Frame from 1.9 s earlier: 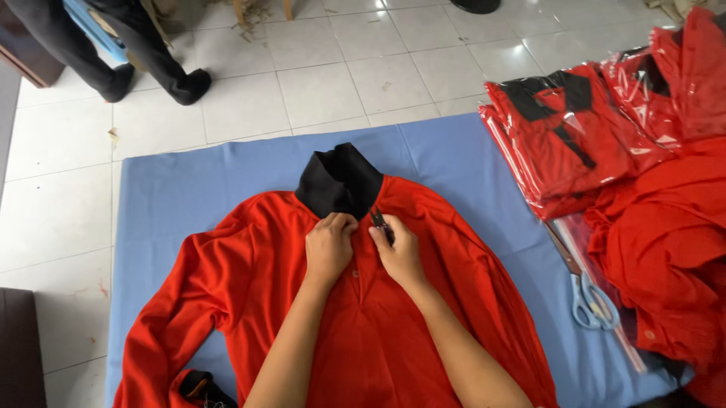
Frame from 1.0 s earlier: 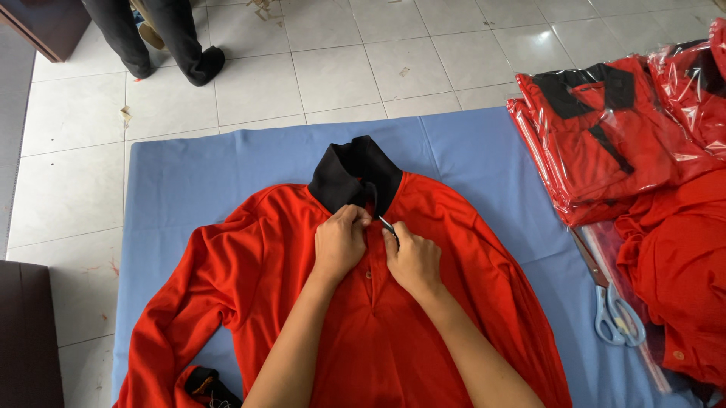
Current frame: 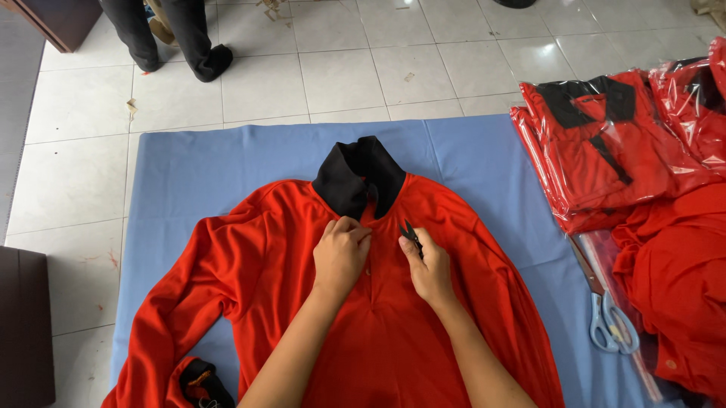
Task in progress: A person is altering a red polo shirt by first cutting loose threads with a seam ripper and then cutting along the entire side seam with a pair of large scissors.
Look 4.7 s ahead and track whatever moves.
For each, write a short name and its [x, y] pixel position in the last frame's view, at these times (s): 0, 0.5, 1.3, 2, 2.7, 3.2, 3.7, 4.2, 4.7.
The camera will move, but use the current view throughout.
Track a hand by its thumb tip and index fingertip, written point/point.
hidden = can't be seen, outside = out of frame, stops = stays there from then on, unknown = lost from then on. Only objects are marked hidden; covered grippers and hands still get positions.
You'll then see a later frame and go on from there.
small dark thread snips: [412, 237] [399, 232] [363, 322] [389, 243] [427, 229] [580, 229] [413, 263] [402, 227] [382, 220]
left hand: [368, 244]/[368, 240] [376, 243]/[371, 241] [362, 234]/[362, 238] [371, 235]/[370, 238] [284, 204]/[295, 209] outside/[6, 340] [371, 279]/[371, 273] [383, 294]/[363, 279] [377, 295]/[383, 281]
right hand: [405, 245]/[405, 249] [391, 238]/[394, 230] [343, 330]/[349, 336] [380, 250]/[391, 255] [430, 231]/[417, 237] [614, 209]/[602, 209] [404, 268]/[405, 266] [378, 228]/[402, 247] [367, 237]/[383, 239]

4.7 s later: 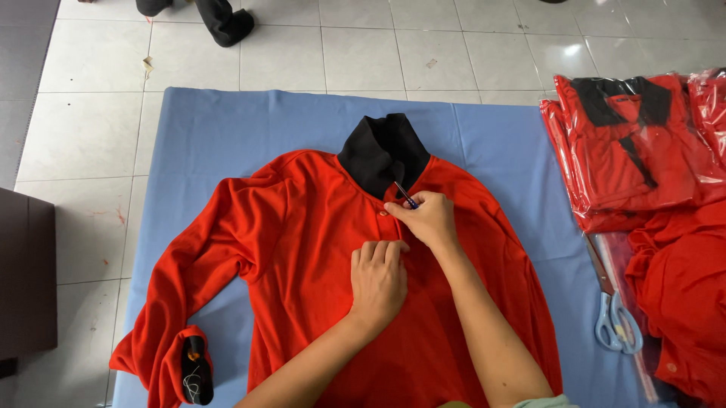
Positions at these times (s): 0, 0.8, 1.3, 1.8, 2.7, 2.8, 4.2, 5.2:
red long-sleeved polo shirt with black collar: [395, 304] [397, 307] [395, 300] [391, 299] [390, 298] [392, 299] [373, 300] [382, 303]
small dark thread snips: [406, 197] [461, 227] [463, 219] [462, 220] [459, 224] [458, 224] hidden [460, 235]
left hand: [396, 271]/[404, 256] [439, 237]/[435, 221] [417, 226]/[420, 227] [424, 226]/[423, 221] [402, 216]/[407, 219] [427, 229]/[422, 219] [355, 192]/[364, 207] [423, 254]/[423, 252]
right hand: [389, 213]/[405, 217] [438, 239]/[437, 235] [441, 228]/[443, 228] [442, 229]/[441, 229] [434, 240]/[438, 221] [433, 241]/[437, 222] [676, 121]/[663, 125] [441, 240]/[440, 242]

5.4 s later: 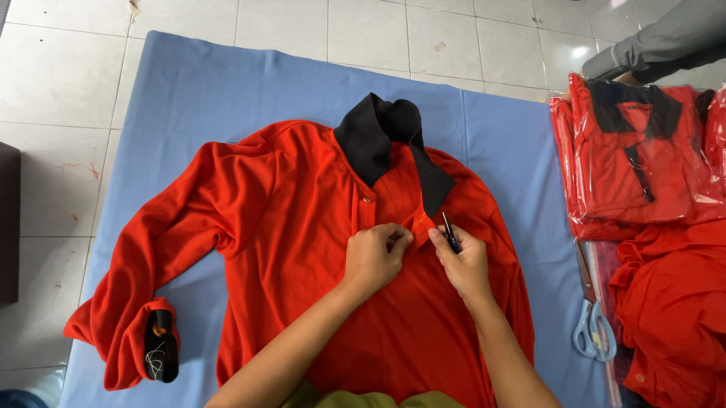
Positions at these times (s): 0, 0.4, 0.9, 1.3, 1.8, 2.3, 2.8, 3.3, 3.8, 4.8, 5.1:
small dark thread snips: [449, 235] [433, 253] [428, 252] [475, 240] [449, 239] [459, 241] [458, 246] [410, 266] [406, 264] [395, 244] [390, 243]
left hand: [409, 245]/[410, 243] [409, 250]/[410, 247] [409, 252]/[410, 254] [265, 212]/[275, 217] [340, 258]/[342, 244] [403, 245]/[408, 241] [382, 245]/[383, 248] [379, 261]/[376, 264] [383, 271]/[380, 275] [375, 226]/[372, 230] [377, 228]/[373, 230]
right hand: [430, 237]/[430, 240] [422, 262]/[429, 250] [422, 260]/[429, 251] [476, 240]/[462, 254] [423, 247]/[429, 261] [434, 243]/[437, 253] [435, 248]/[436, 260] [401, 279]/[405, 268] [399, 270]/[404, 271] [388, 256]/[393, 251] [387, 255]/[392, 251]

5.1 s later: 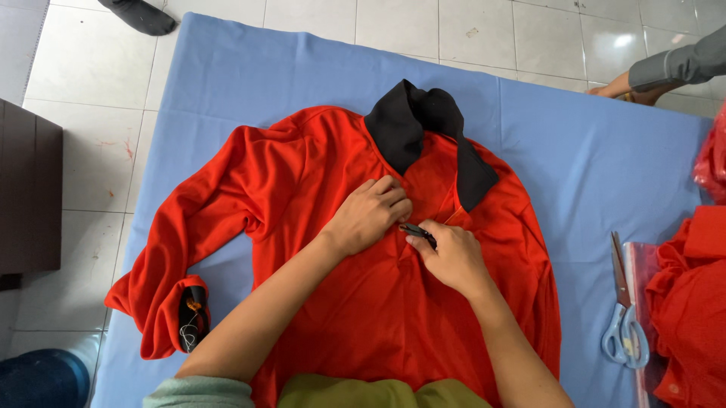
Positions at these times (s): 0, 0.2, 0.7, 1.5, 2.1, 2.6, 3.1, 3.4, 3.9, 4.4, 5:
small dark thread snips: [417, 233] [415, 233] [425, 211] [414, 201] [413, 200] [425, 199] [419, 196] [428, 212] [424, 186] [423, 189] [428, 186]
left hand: [406, 218]/[401, 220] [403, 216]/[401, 220] [389, 189]/[391, 193] [392, 200]/[394, 201] [393, 196]/[396, 199] [366, 180]/[370, 184] unknown
right hand: [414, 245]/[419, 242] [413, 243]/[418, 247] [415, 223]/[425, 219] [406, 210]/[417, 212] [404, 210]/[415, 210] [416, 204]/[419, 209] [400, 207]/[411, 217] [402, 215]/[403, 208] [404, 201]/[406, 198] [417, 197]/[414, 201] [413, 198]/[409, 200]

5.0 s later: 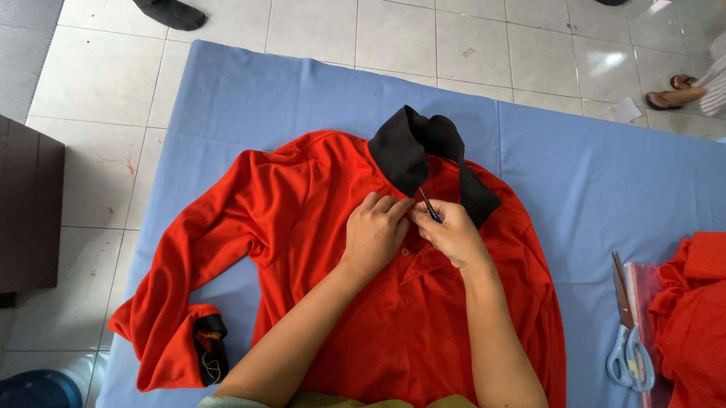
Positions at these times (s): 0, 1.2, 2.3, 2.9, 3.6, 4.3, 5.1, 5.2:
small dark thread snips: [430, 207] [423, 215] [421, 223] [435, 213] [415, 222] [432, 226] stops
left hand: [402, 221]/[407, 211] [403, 217]/[405, 217] [404, 218]/[405, 222] [384, 218]/[381, 222] [375, 219]/[376, 220] [403, 256]/[407, 258] [410, 251]/[410, 252] [408, 251]/[408, 253]
right hand: [414, 219]/[411, 221] [423, 228]/[426, 226] [420, 236]/[418, 236] [420, 225]/[428, 228] [407, 235]/[414, 231] [425, 239]/[430, 236] [416, 235]/[421, 237] [418, 230]/[423, 234]

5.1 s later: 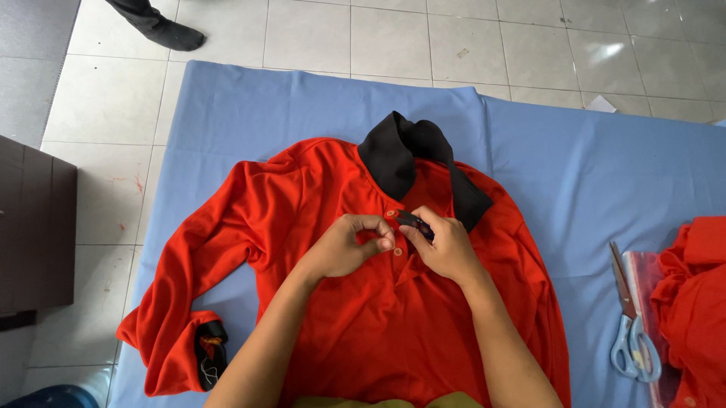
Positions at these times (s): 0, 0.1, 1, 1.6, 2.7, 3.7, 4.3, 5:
red long-sleeved polo shirt with black collar: [398, 299] [398, 299] [389, 305] [403, 298] [396, 378] [388, 358] [390, 363] [388, 365]
small dark thread snips: [415, 223] [418, 222] [500, 204] [545, 195] [501, 314] outside [450, 364] [449, 361]
left hand: [396, 251]/[397, 253] [394, 252]/[394, 253] [159, 292]/[151, 272] [384, 222]/[386, 213] [330, 373]/[328, 343] outside/[430, 378] [385, 366]/[377, 355] [359, 357]/[358, 348]
right hand: [404, 236]/[409, 238] [405, 231]/[411, 235] [464, 216]/[495, 194] [514, 197]/[522, 209] [482, 316]/[482, 306] outside [427, 366]/[435, 343] [426, 365]/[433, 344]

